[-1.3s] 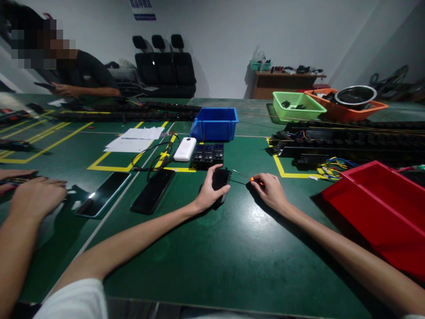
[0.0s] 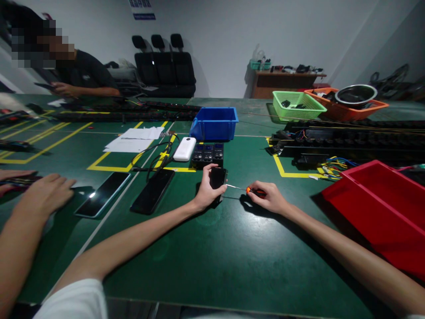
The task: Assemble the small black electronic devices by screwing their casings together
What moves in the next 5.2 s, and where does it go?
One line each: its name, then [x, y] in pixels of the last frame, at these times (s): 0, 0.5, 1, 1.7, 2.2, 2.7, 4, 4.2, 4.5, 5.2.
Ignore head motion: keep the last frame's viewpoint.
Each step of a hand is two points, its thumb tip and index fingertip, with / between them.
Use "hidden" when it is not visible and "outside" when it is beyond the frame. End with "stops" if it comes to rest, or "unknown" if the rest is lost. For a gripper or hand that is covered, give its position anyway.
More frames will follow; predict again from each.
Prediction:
right hand: [250, 195]/[249, 193] [251, 195]/[249, 193] [251, 194]/[248, 193] [251, 194]/[249, 193] [251, 194]/[250, 193] [251, 195]/[249, 190] [251, 195]/[247, 190] [250, 195]/[247, 189] [251, 194]/[248, 190] [256, 181]/[253, 177]

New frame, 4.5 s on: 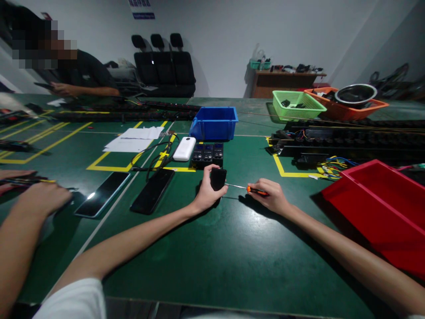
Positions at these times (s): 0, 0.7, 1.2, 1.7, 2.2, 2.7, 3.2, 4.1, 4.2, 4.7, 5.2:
right hand: [251, 194]/[248, 189] [256, 181]/[253, 176] [255, 184]/[258, 183] [255, 185]/[257, 181] [256, 179]/[255, 178] [256, 183]/[259, 181] [255, 183]/[254, 179] [255, 189]/[257, 189] [254, 189]/[256, 186] [252, 186]/[250, 184] [253, 190]/[250, 186]

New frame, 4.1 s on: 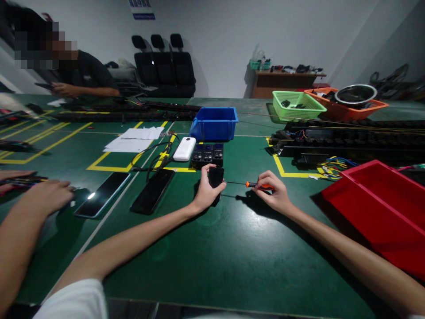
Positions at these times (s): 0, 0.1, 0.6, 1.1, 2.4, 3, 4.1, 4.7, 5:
small black electronic device: [215, 178] [215, 178] [217, 179] [217, 179] [216, 179] [216, 179] [218, 181] [226, 190] [230, 192]
left hand: [225, 183]/[216, 167] [225, 183]/[215, 167] [226, 184]/[217, 168] [226, 185]/[217, 168] [225, 184]/[216, 168] [225, 184]/[216, 168] [223, 180]/[215, 166] [230, 197]/[229, 175] [233, 209]/[232, 176]
right hand: [255, 189]/[257, 190] [254, 189]/[256, 186] [252, 187]/[250, 184] [253, 190]/[250, 186] [253, 191]/[250, 185] [253, 192]/[248, 187] [255, 186]/[253, 182] [251, 190]/[246, 186] [250, 193]/[244, 186]

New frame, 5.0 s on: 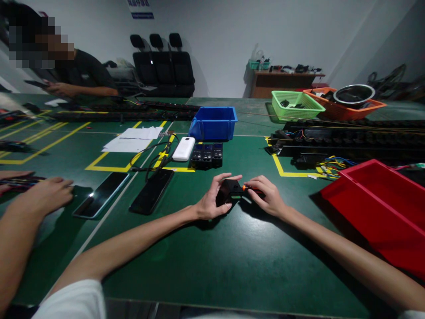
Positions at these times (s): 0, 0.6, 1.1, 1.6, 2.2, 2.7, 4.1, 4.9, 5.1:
small black electronic device: [229, 191] [238, 192] stops
left hand: [232, 208]/[231, 176] [235, 212]/[239, 179] stops
right hand: [249, 192]/[243, 185] [244, 202]/[244, 184] [243, 203]/[242, 183] [243, 203]/[243, 184] [243, 202]/[243, 184] [243, 203]/[241, 184] [242, 201]/[243, 177] stops

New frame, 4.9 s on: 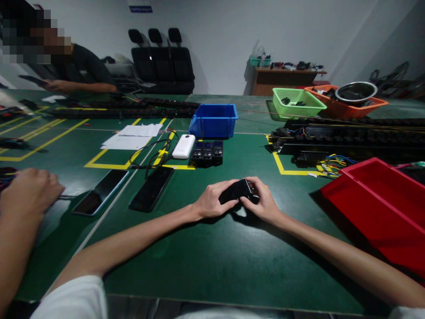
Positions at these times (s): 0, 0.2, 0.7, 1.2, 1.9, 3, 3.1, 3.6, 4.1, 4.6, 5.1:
small black electronic device: [236, 191] [236, 190] [230, 184] [221, 181] stops
left hand: [237, 203]/[241, 182] [237, 202]/[239, 180] [231, 186]/[230, 178] [226, 182]/[221, 162] [223, 181]/[218, 164] [224, 181]/[220, 166] [224, 181]/[220, 166] [224, 182]/[221, 166] stops
right hand: [242, 198]/[243, 182] [242, 197]/[243, 182] [249, 186]/[248, 171] [248, 188]/[249, 186] [251, 188]/[252, 185] [251, 189]/[253, 187] [251, 189]/[253, 187] [252, 187]/[253, 184] [252, 183]/[251, 181] [258, 183]/[256, 185] [256, 178]/[251, 185]

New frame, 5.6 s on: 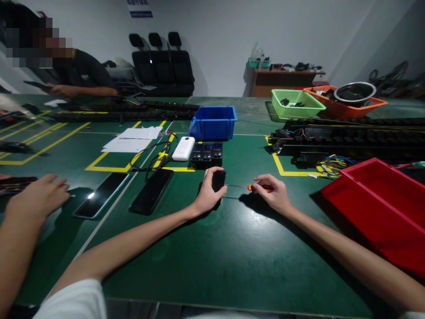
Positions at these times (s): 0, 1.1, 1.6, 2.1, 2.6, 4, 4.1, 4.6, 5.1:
right hand: [254, 187]/[255, 182] [253, 186]/[253, 184] [252, 189]/[254, 187] [252, 189]/[252, 187] [251, 186]/[249, 184] [250, 190]/[248, 187] stops

